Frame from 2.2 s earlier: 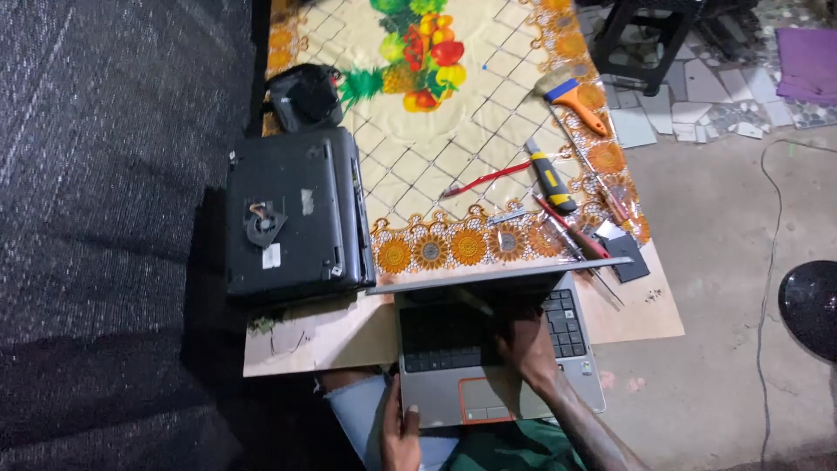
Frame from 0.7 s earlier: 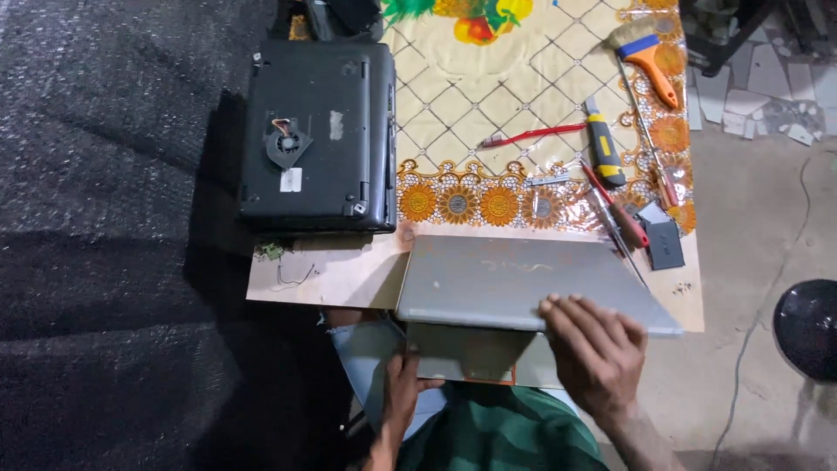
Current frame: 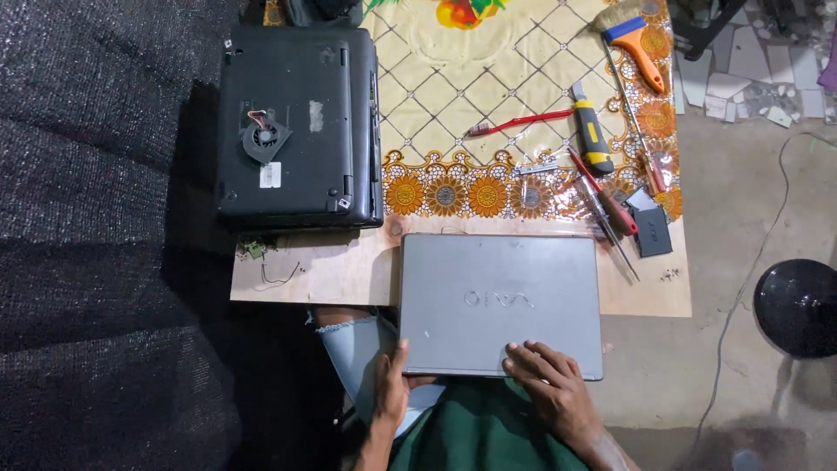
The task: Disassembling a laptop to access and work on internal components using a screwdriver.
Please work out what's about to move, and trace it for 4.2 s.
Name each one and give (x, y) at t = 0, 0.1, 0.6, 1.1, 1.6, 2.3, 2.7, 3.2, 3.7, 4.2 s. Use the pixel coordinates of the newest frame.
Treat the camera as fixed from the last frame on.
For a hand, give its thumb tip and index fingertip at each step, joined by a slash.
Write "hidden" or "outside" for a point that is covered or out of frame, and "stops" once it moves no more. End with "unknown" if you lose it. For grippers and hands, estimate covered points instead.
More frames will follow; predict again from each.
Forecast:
silver VAIO laptop with black underside: (501, 306) (502, 306) (502, 305) (510, 293) (506, 293) (501, 264) (500, 260) (501, 243) (495, 226) (497, 221)
black and silver display cable: hidden hidden hidden hidden (495, 287) (495, 287) (495, 287) (477, 247) (480, 207) (476, 206)
left hand: (404, 341)/(414, 342) (409, 341)/(413, 331) (403, 352)/(403, 337) (410, 352)/(411, 330) (397, 338)/(405, 326) (395, 335)/(400, 323) (394, 336)/(396, 323) (409, 256)/(401, 239) (422, 234)/(409, 221) (422, 232)/(409, 219)
right hand: (524, 387)/(506, 360) (524, 387)/(507, 360) (524, 380)/(517, 360) (538, 352)/(534, 336) (544, 285)/(541, 276) (561, 135)/(545, 128) (557, 131)/(548, 124) (466, 284)/(483, 246) (497, 242)/(491, 240) (493, 237)/(492, 238)

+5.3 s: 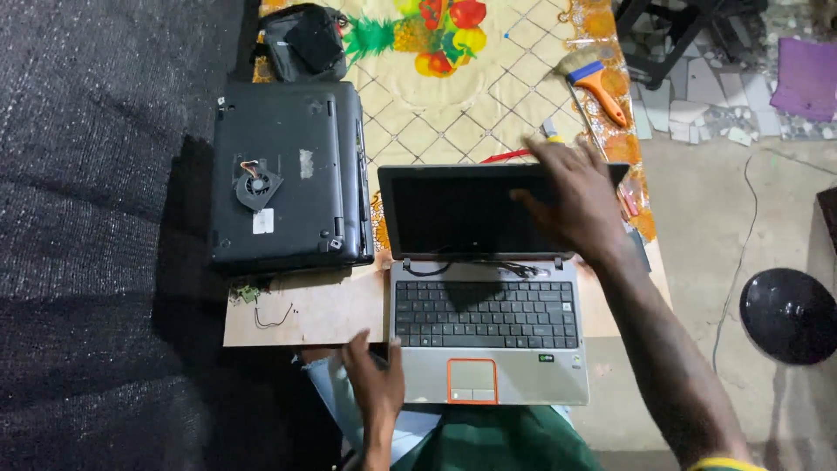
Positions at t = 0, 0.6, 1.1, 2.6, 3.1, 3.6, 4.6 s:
silver VAIO laptop with black underside: (487, 285) (491, 310) (487, 327) (456, 258) (526, 231) (515, 288) (481, 308)
left hand: (395, 340)/(367, 330) (384, 363)/(386, 357) (376, 368)/(403, 360) (406, 277)/(381, 244) (461, 296)/(448, 271) (441, 272)/(447, 253) (429, 251)/(441, 237)
right hand: (517, 195)/(525, 138) (518, 337)/(511, 332) (501, 406)/(492, 388) (540, 276)/(513, 243) (581, 238)/(572, 205) (555, 328)/(552, 309) (463, 355)/(468, 346)

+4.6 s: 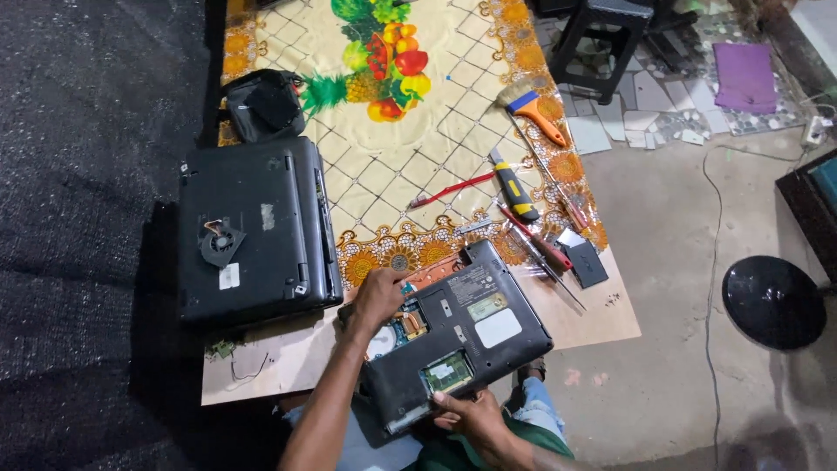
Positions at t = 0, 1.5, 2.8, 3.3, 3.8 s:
silver VAIO laptop with black underside: (447, 338) (444, 331) (458, 320) (456, 317) (460, 313)
left hand: (397, 287)/(407, 272) (388, 403)/(361, 382) unknown
right hand: (435, 387)/(443, 377) (537, 343)/(533, 351) (542, 352)/(556, 340) (542, 360)/(554, 339) (554, 361)/(560, 340)

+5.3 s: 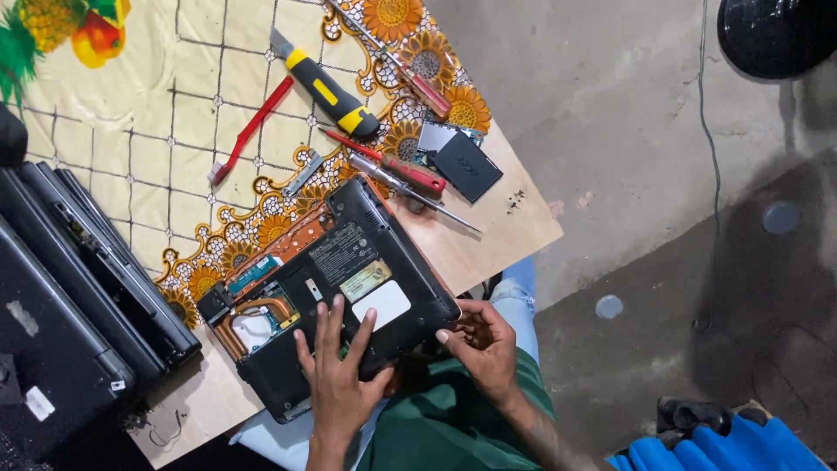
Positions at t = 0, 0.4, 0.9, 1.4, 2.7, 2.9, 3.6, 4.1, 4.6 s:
silver VAIO laptop with black underside: (332, 298) (328, 297) (327, 297) (326, 305) (302, 322) (297, 326) (275, 347) (310, 323) (328, 310)
left hand: (393, 367)/(372, 311) (391, 370)/(378, 313) (355, 386)/(350, 352) (339, 390)/(336, 372) (297, 420)/(276, 383) (255, 428)/(214, 395) (253, 419)/(205, 395) (287, 418)/(235, 407) (290, 413)/(305, 395)
right hand: (440, 334)/(451, 306) (437, 319)/(451, 314) (445, 321)/(455, 297) (442, 313)/(452, 295) (383, 365)/(332, 344) (379, 364)/(321, 337) (336, 385)/(280, 356) (389, 361)/(347, 348) (376, 367)/(341, 360)

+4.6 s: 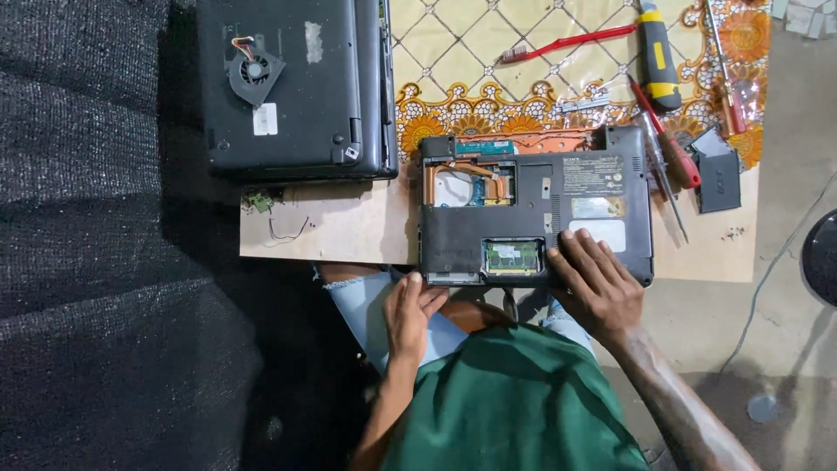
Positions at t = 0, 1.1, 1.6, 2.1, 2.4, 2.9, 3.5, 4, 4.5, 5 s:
silver VAIO laptop with black underside: (536, 212) (530, 209) (522, 213) (486, 239) (499, 228) (500, 234) stops
red-handled screwdriver: (672, 148) (672, 148) (672, 148) (672, 148) (666, 130) (673, 96) (546, 102) stops
small black Acer plastic cover: (719, 182) (719, 182) (719, 182) (719, 182) (719, 182) (719, 182) (719, 182) (715, 182) (681, 223) (659, 230)
left hand: (416, 277)/(424, 274) (434, 256)/(436, 232) (431, 251)/(429, 226) (402, 262)/(397, 249) (413, 253)/(410, 243) (408, 262)/(411, 248) stops
right hand: (550, 281)/(545, 252) (548, 291)/(552, 249) (666, 257)/(668, 241) (696, 177)/(712, 159) (685, 152)/(689, 137) (672, 107)/(674, 91) (591, 125)/(601, 106) (696, 195)/(745, 176) (674, 247)/(703, 220) (690, 228)/(699, 216)

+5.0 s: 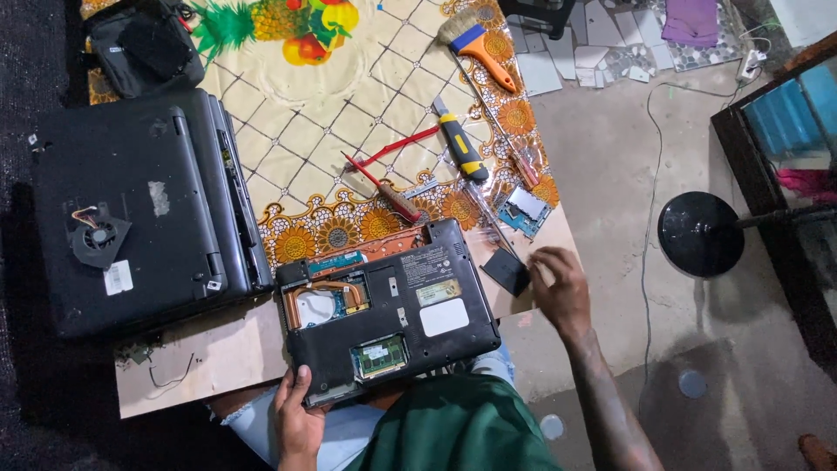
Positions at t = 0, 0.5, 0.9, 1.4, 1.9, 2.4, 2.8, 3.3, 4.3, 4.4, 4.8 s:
silver VAIO laptop with black underside: (388, 314) (392, 311) (392, 310) (378, 310) (369, 317) (366, 315) (366, 317) (355, 323) (358, 317) (365, 308) (382, 311)
right hand: (525, 267)/(529, 255) (533, 244)/(534, 242) (537, 238)/(536, 236) (388, 344)/(382, 338) (310, 423)/(294, 409) (315, 419)/(289, 408) (299, 426)/(291, 416) (307, 421)/(292, 409) (371, 398)/(370, 397) (389, 382)/(393, 384) (525, 257)/(523, 252)

